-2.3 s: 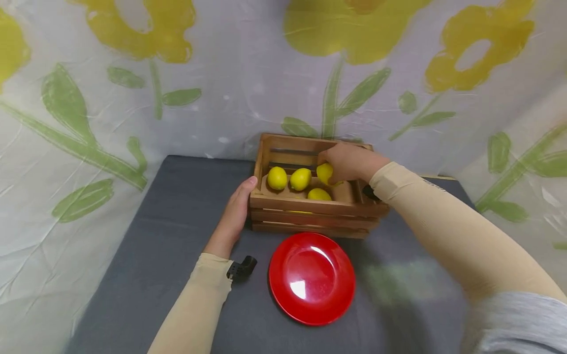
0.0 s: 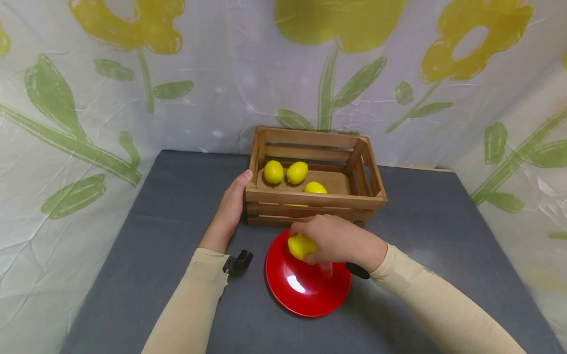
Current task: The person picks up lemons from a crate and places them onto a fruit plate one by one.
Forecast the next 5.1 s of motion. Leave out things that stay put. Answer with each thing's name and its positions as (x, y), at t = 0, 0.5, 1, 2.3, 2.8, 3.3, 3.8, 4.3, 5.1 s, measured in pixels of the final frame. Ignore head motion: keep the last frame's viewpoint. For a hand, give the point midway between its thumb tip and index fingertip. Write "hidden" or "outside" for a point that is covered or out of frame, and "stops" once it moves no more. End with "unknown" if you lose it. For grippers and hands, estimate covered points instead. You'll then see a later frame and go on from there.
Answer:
right hand: (293, 250) (289, 250) (290, 250) (297, 176) (300, 177) (301, 184) (301, 190) stops

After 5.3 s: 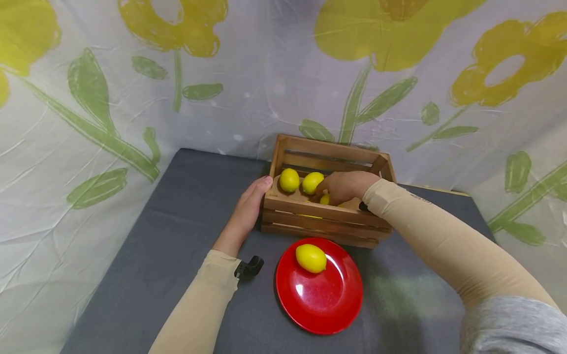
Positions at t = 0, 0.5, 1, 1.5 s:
yellow lemon: (326, 200) (337, 193) (355, 187) (369, 198)
right hand: (319, 200) (324, 192) (342, 190) (356, 205)

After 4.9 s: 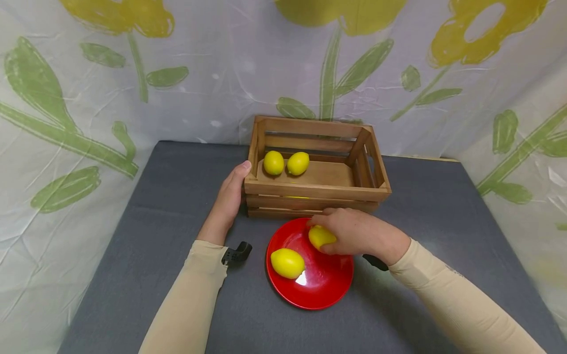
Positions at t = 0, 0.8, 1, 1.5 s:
right hand: (312, 242) (312, 220) (312, 209) (301, 170)

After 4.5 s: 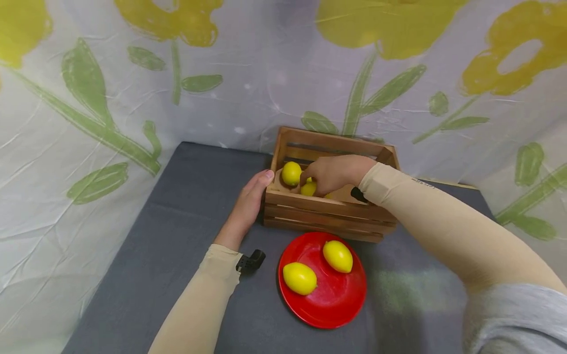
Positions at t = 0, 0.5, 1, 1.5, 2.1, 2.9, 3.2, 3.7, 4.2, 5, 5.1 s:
yellow lemon: (310, 188) (340, 179) (368, 188) (370, 227) (335, 254) (315, 248) (312, 251) stops
right hand: (304, 190) (328, 180) (355, 191) (354, 230) (321, 256) (303, 252) (301, 254) (300, 254) (298, 253) (308, 247) (309, 245)

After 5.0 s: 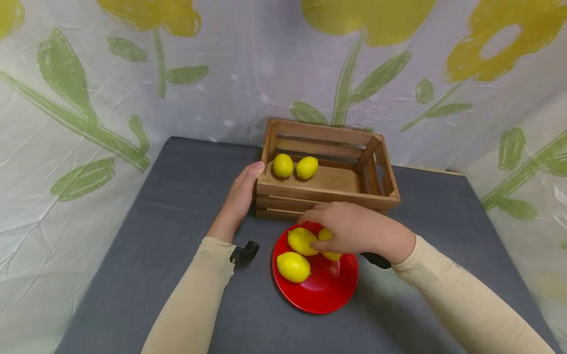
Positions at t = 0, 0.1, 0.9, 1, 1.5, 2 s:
right hand: (300, 237) (300, 235) (310, 169) (309, 166) (303, 165) (295, 167)

